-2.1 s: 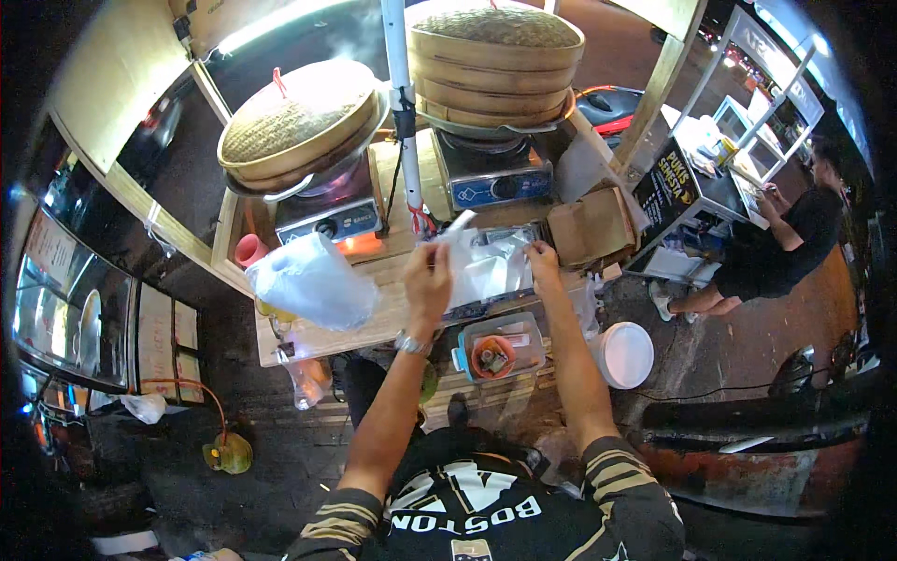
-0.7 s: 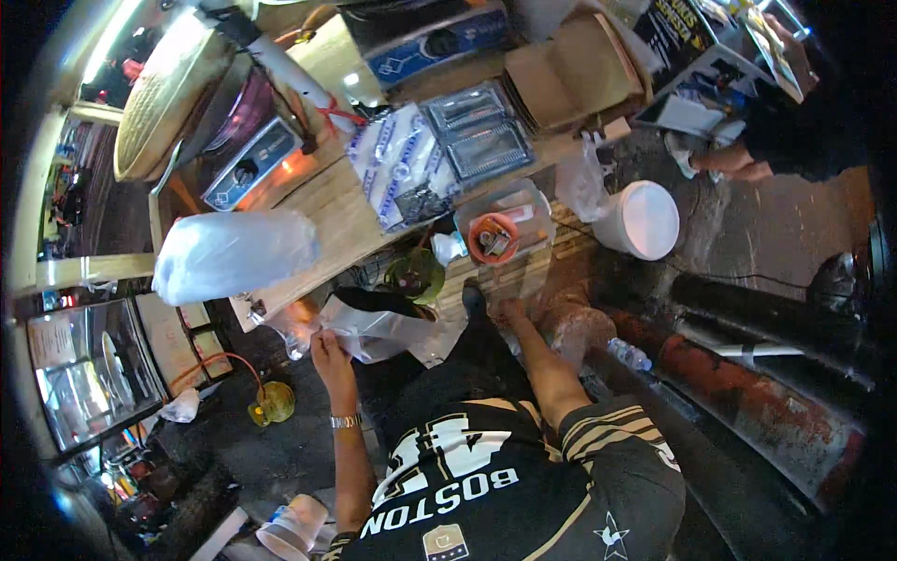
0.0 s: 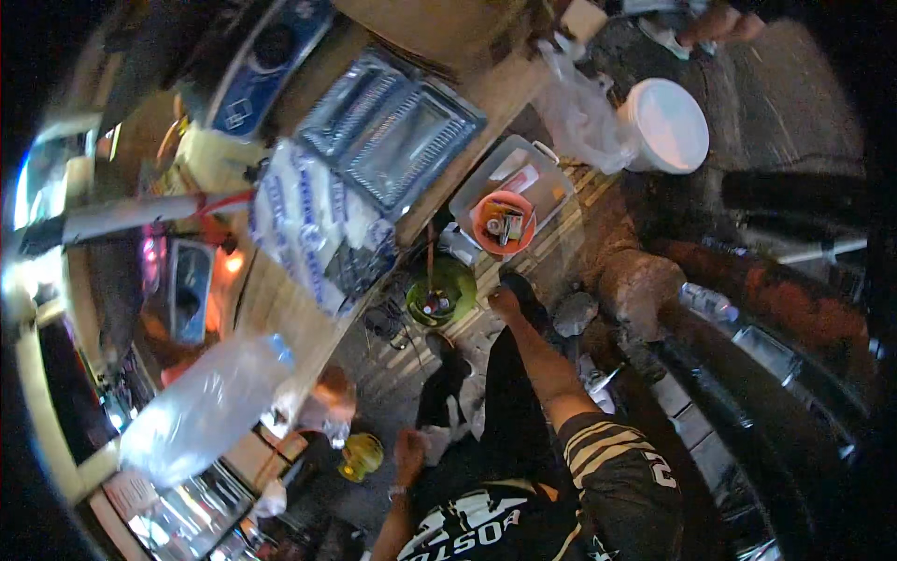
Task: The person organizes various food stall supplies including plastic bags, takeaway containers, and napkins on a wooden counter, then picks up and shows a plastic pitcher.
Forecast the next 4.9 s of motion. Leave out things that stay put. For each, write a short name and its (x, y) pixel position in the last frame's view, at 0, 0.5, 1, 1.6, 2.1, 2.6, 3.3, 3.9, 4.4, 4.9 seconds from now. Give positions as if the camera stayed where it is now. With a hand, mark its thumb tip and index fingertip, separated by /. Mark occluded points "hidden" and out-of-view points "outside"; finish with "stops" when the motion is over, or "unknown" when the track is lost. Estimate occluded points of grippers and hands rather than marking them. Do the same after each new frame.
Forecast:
bunch of flat clear plastic bags: (457, 243) (463, 234) (447, 285) (239, 72) (303, 146) stops
clear plastic bag: (437, 440) (310, 416) hidden hidden (392, 452) (331, 502) (307, 525) (398, 454) (351, 443) (369, 533)
left hand: (418, 437)/(417, 436) (407, 430)/(403, 429) (408, 428)/(402, 428) (438, 399)/(431, 402) (374, 466)/(376, 450) (309, 520)/(309, 502) (251, 543)/(251, 523) (364, 465)/(371, 458) (315, 454)/(322, 447) (285, 516)/(283, 482)
right hand: (486, 290)/(487, 297) (471, 244)/(459, 239) (474, 303)/(470, 302) (311, 171)/(318, 135) (380, 409)/(374, 387) (322, 479)/(265, 423) (361, 518)/(354, 484) (405, 463)/(414, 431) (361, 422)/(346, 390) (335, 523)/(357, 511)

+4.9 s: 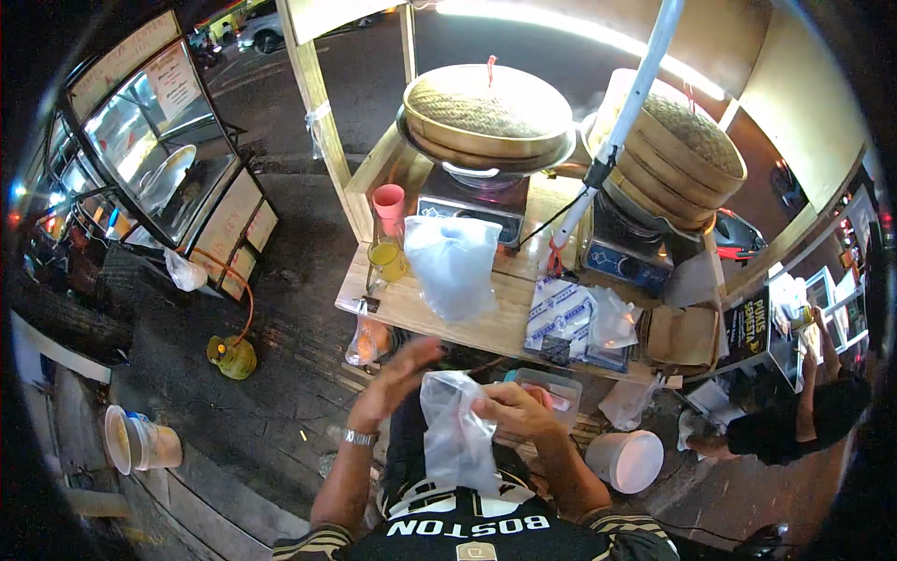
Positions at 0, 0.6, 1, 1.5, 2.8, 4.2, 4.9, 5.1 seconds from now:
bunch of flat clear plastic bags: (612, 318) (612, 318) (612, 318) (612, 318) (541, 332) (559, 314) (562, 298) (553, 304)
clear plastic bag: (458, 428) (460, 305) (448, 260) (463, 263) hidden hidden hidden hidden
left hand: (417, 362)/(436, 352) (390, 241)/(403, 236) (422, 286)/(421, 286) (427, 282)/(425, 274) (534, 326)/(535, 324) (514, 300)/(507, 304) (535, 316)/(523, 316) (520, 308)/(510, 309)
right hand: (472, 404)/(463, 413) (523, 261)/(515, 265) (481, 263)/(474, 264) (493, 287)/(489, 286) (555, 346)/(569, 333) (595, 302)/(596, 296) (545, 318)/(552, 317) (577, 290)/(583, 298)

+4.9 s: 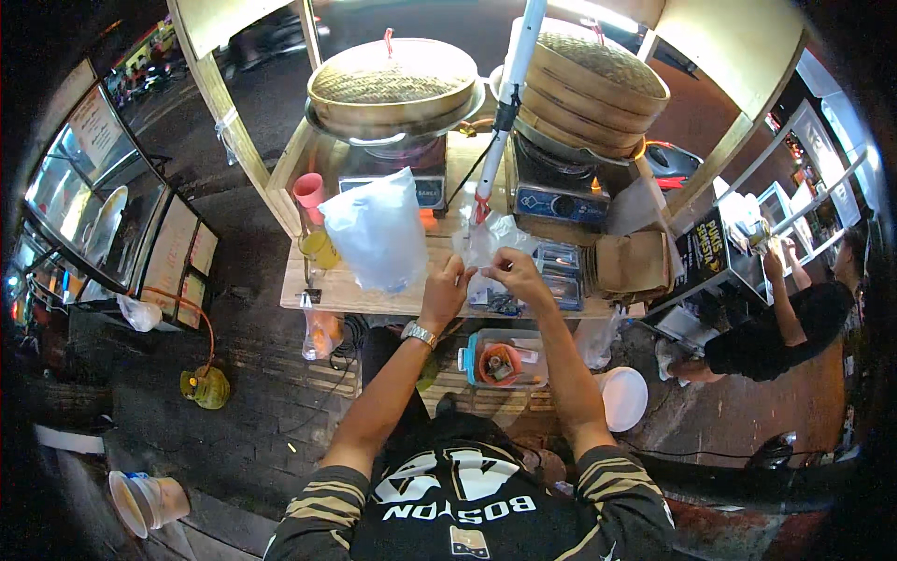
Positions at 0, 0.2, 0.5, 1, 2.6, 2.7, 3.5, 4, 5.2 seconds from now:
bunch of flat clear plastic bags: (496, 245) (488, 254) (504, 247) (507, 253) (507, 253) (507, 253) (507, 253) (507, 253) (524, 253)
clear plastic bag: hidden hidden (412, 293) (402, 335) (427, 356) (428, 357) (426, 380) (394, 240) hidden
left hand: (474, 270)/(461, 272) (456, 264)/(446, 268) (383, 291)/(379, 300) (384, 309)/(375, 314) (378, 344)/(385, 348) (377, 344)/(383, 350) (354, 354)/(366, 346) (325, 214)/(327, 209) (394, 332)/(398, 342)
right hand: (485, 271)/(492, 268) (513, 237)/(521, 244) (550, 235)/(556, 242) (440, 321)/(442, 308) (470, 339)/(475, 339) (470, 341)/(474, 338) (457, 335)/(453, 345) (415, 171)/(415, 184) (553, 271)/(560, 264)

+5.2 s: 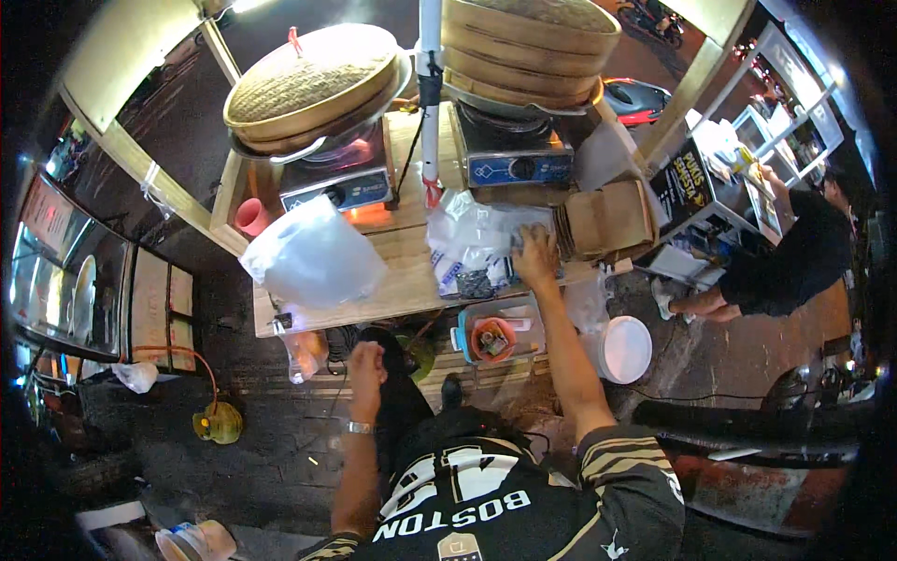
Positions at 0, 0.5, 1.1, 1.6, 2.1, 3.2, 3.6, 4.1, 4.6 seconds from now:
bunch of flat clear plastic bags: (484, 231) (451, 236) (451, 236) (451, 236) (451, 236) (451, 236) (451, 236) (451, 236) (446, 226)
clear plastic bag: hidden (479, 303) (437, 353) (422, 352) (393, 356) (399, 428) (364, 344) (342, 249) hidden
left hand: (368, 342)/(375, 351) (438, 320)/(443, 317) (417, 337)/(425, 337) (380, 342)/(386, 337) (370, 361)/(382, 347) (296, 423)/(321, 417) (237, 304)/(252, 291) (321, 280)/(324, 279) (322, 323)/(328, 321)
right hand: (522, 241)/(529, 232) (456, 309)/(462, 304) (437, 342)/(447, 347) (454, 319)/(467, 326) (419, 379)/(423, 364) (415, 378)/(414, 378) (376, 249)/(369, 258) (372, 238)/(370, 244) (440, 234)/(440, 232)

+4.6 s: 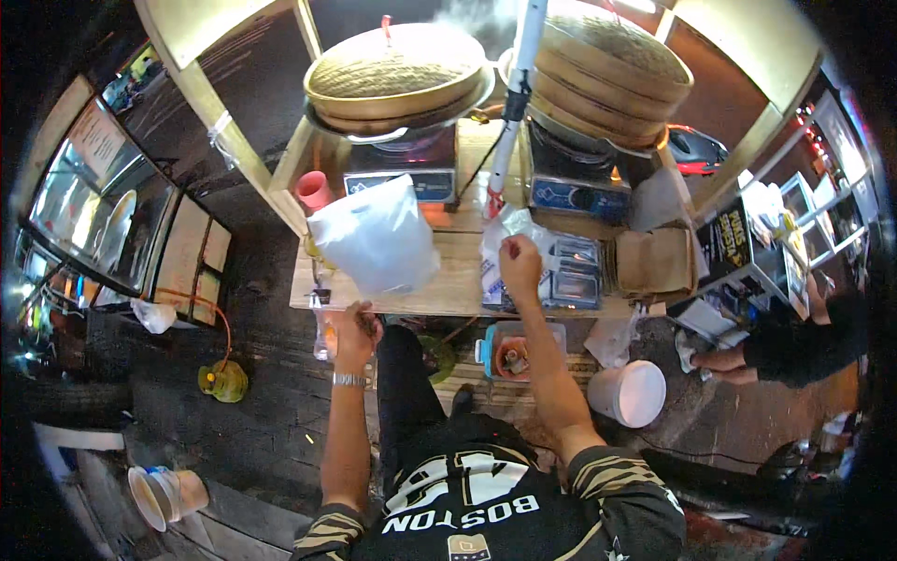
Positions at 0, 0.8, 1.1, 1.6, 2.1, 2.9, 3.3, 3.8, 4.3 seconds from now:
bunch of flat clear plastic bags: (516, 238) (528, 244) (536, 251) (536, 258) (504, 269) (513, 250) (478, 271) stops
clear plastic bag: hidden hidden hidden hidden hidden (405, 325) (404, 365) (416, 379) (433, 363)
left hand: (366, 304)/(372, 303) (490, 257)/(494, 234) (492, 246)/(490, 241) (496, 268)/(477, 275) (492, 282)/(491, 288) (378, 336)/(377, 332) (376, 338)/(377, 331) (402, 341)/(404, 350) (417, 359)/(424, 361)
right hand: (501, 246)/(501, 244) (526, 270)/(530, 267) (525, 293)/(529, 289) (533, 275)/(536, 277) (501, 274)/(512, 269) (518, 279)/(524, 255) (451, 330)/(451, 296) (440, 346)/(442, 354) (435, 368)/(449, 371)

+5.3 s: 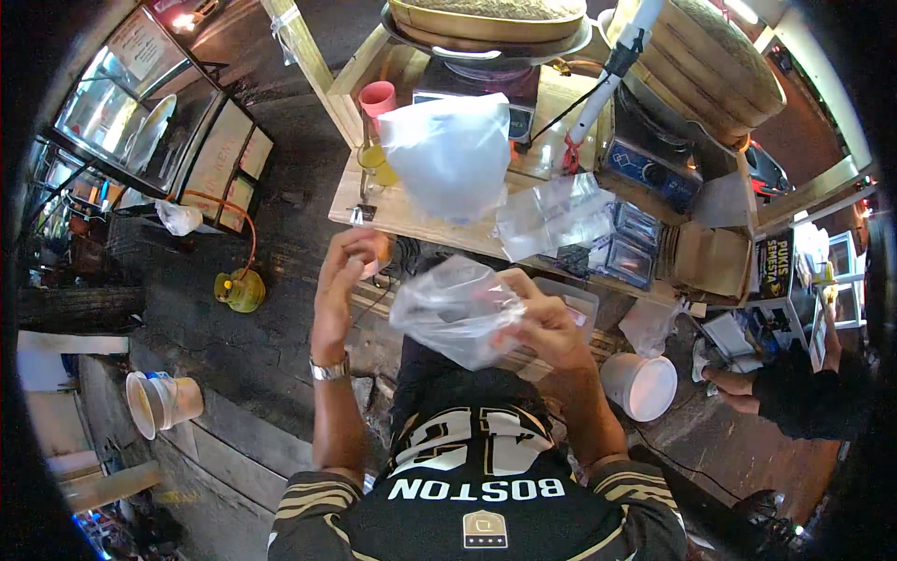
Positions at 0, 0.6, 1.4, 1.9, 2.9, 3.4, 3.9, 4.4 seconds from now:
clear plastic bag: (455, 311) (543, 353) (502, 325) (441, 158) (446, 162) hidden hidden hidden
left hand: (366, 261)/(382, 241) (436, 284)/(462, 283) (402, 266)/(423, 273) (411, 164)/(416, 169) (414, 191)/(418, 196) (469, 150)/(423, 102) (464, 205)/(439, 174) (474, 282)/(476, 284)
right hand: (503, 329)/(493, 333) (541, 277)/(511, 282) (561, 232)/(545, 237) (493, 145)/(488, 144) (486, 122)/(492, 82) (439, 175)/(445, 121) (451, 210)/(463, 163) (531, 256)/(535, 235)

